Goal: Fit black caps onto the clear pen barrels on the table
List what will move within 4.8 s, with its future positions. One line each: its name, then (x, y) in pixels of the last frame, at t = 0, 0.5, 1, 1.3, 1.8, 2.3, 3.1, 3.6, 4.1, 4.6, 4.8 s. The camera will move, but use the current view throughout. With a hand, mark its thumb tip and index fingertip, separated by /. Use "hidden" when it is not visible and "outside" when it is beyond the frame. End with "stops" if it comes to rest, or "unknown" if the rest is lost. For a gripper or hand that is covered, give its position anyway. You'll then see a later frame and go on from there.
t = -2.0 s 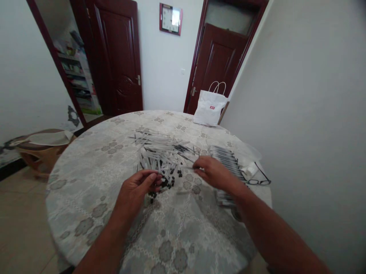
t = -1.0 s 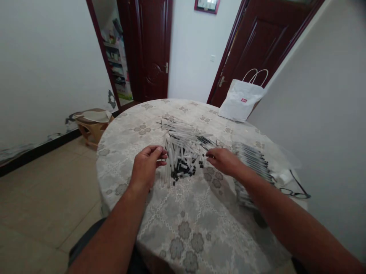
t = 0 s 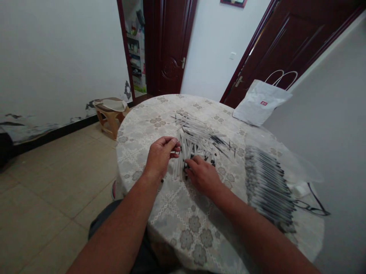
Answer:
clear pen barrel: hidden hidden hidden hidden (181, 147) (186, 149) (183, 148) (185, 151) (191, 155) (179, 143) (179, 143)
thin pen ink refill: hidden hidden hidden hidden (221, 150) (220, 150) (217, 151) (201, 161) hidden hidden hidden
left hand: (178, 139)/(177, 141) (180, 140)/(178, 143) (182, 142)/(181, 145) (192, 151)/(191, 149) (184, 142)/(183, 145) (192, 148)/(190, 149) (187, 144)/(185, 148) (187, 144)/(187, 148) (200, 157)/(198, 158) (183, 142)/(184, 144) (182, 142)/(183, 144)
right hand: (188, 170)/(186, 165) (193, 170)/(191, 169) (201, 166)/(203, 167) (202, 159)/(202, 160) (228, 156)/(226, 154) (229, 158)/(230, 158) (221, 158)/(221, 162) (208, 171)/(210, 174) (204, 165)/(205, 163) (210, 165)/(208, 165) (212, 173)/(207, 173)

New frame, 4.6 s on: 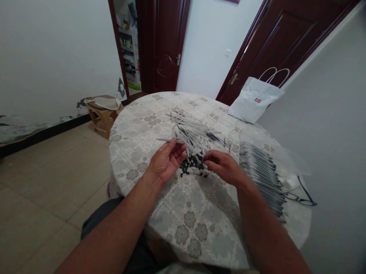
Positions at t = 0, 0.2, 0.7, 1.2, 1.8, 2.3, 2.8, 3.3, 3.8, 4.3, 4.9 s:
clear pen barrel: (173, 141) (173, 141) (173, 143) (183, 148) (183, 150) (183, 150) (184, 150) (184, 150) (183, 151) (183, 151) (203, 144)
small black pen cap: hidden hidden (200, 170) (199, 153) (198, 154) (198, 154) (200, 154) (199, 155) (199, 156) (198, 156) hidden
left hand: (177, 139)/(179, 142) (177, 140)/(178, 142) (180, 143)/(180, 143) (190, 151)/(189, 148) (193, 153)/(192, 151) (193, 153)/(191, 150) (194, 153)/(191, 151) (194, 153)/(192, 152) (195, 155)/(192, 153) (195, 155)/(193, 154) (202, 168)/(204, 164)
right hand: (205, 162)/(203, 162) (207, 170)/(202, 170) (205, 175)/(203, 176) (199, 156)/(201, 154) (198, 158)/(199, 155) (202, 156)/(200, 156) (202, 157)/(200, 159) (201, 159)/(201, 156) (200, 160)/(199, 160) (201, 159)/(199, 163) (215, 154)/(212, 155)

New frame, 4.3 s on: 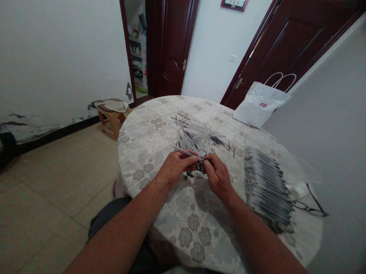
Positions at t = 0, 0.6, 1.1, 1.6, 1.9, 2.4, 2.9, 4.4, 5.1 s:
clear pen barrel: (188, 153) (208, 148) (223, 149) (227, 149) (220, 152) (202, 157) (202, 158) (249, 148) (256, 149)
small black end cap: hidden hidden hidden (205, 165) (194, 147) (183, 146) (187, 148) hidden hidden
left hand: (200, 158)/(198, 156) (206, 170)/(208, 166) (200, 178)/(201, 179) (203, 168)/(205, 165) (196, 153)/(192, 147) (183, 142)/(178, 143) (189, 146)/(184, 147) (198, 153)/(195, 156) (190, 146)/(186, 149)
right hand: (206, 162)/(203, 166) (219, 157)/(217, 158) (232, 161)/(230, 159) (236, 162)/(234, 159) (232, 164)/(230, 161) (217, 170)/(215, 168) (216, 169)/(215, 166) (255, 153)/(253, 153) (256, 151)/(252, 150)

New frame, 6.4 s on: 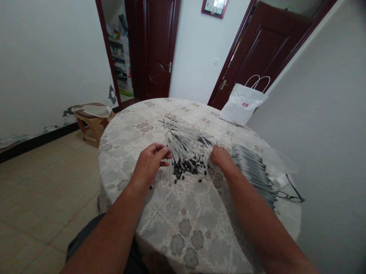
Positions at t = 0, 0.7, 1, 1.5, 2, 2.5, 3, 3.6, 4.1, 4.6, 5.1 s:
clear pen barrel: hidden (172, 154) (174, 155) (174, 156) (175, 157) (173, 155) (174, 155) (182, 160) (182, 161) (189, 168) (176, 156)
thin pen ink refill: hidden hidden hidden hidden (207, 161) (210, 160) (208, 150) (204, 167) (214, 177) hidden hidden
left hand: (170, 147)/(168, 149) (174, 149)/(173, 153) (176, 149)/(174, 154) (176, 150)/(175, 155) (177, 151)/(175, 156) (174, 149)/(173, 154) (177, 152)/(173, 153) (184, 158)/(181, 160) (183, 159)/(181, 161) (197, 168)/(193, 169) (177, 153)/(177, 157)
right hand: (214, 153)/(215, 152) (199, 167)/(197, 166) (216, 158)/(215, 155) (222, 159)/(220, 158) (211, 168)/(208, 165) (212, 166)/(214, 167) (209, 162)/(209, 165) (198, 167)/(198, 165) (196, 171)/(194, 164) (204, 163)/(194, 163) (205, 180)/(201, 180)

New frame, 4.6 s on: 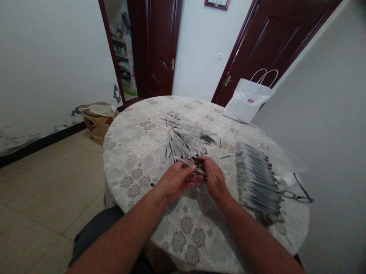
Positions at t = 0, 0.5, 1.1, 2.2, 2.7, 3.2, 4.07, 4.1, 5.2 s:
clear pen barrel: (190, 166) (177, 154) (184, 157) (184, 157) (185, 158) stops
small black pen cap: hidden (203, 177) (199, 162) (198, 162) (200, 162) (203, 163) (201, 166) stops
left hand: (198, 166)/(195, 167) (178, 151)/(178, 154) (187, 156)/(182, 156) (188, 157)/(184, 155) (189, 158)/(186, 155) (191, 160)/(188, 157) stops
right hand: (206, 161)/(196, 161) (207, 179)/(203, 178) (199, 166)/(201, 163) (199, 166)/(199, 163) (199, 166)/(200, 163) (208, 162)/(201, 171) (203, 166)/(201, 175) stops

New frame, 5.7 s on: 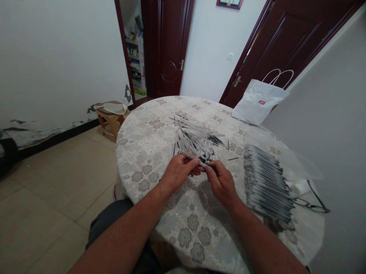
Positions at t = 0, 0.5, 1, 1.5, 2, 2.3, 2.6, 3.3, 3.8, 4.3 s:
clear pen barrel: (193, 158) (195, 158) (212, 149) (210, 149) (206, 152) (201, 155) (200, 156) (194, 156) (195, 154) (209, 169)
left hand: (202, 158)/(198, 162) (193, 155)/(192, 158) (198, 171)/(198, 172) (198, 172)/(198, 173) (186, 144)/(187, 149) (186, 144)/(186, 148) (187, 145)/(189, 147) (182, 143)/(183, 145) (185, 143)/(185, 144) (199, 155)/(197, 154)
right hand: (207, 168)/(207, 171) (207, 169)/(205, 165) (221, 160)/(219, 157) (218, 162)/(217, 158) (221, 165)/(216, 160) (217, 166)/(213, 161) (215, 167)/(211, 163) (207, 171)/(201, 164) (208, 160)/(205, 166) (220, 176)/(218, 176)

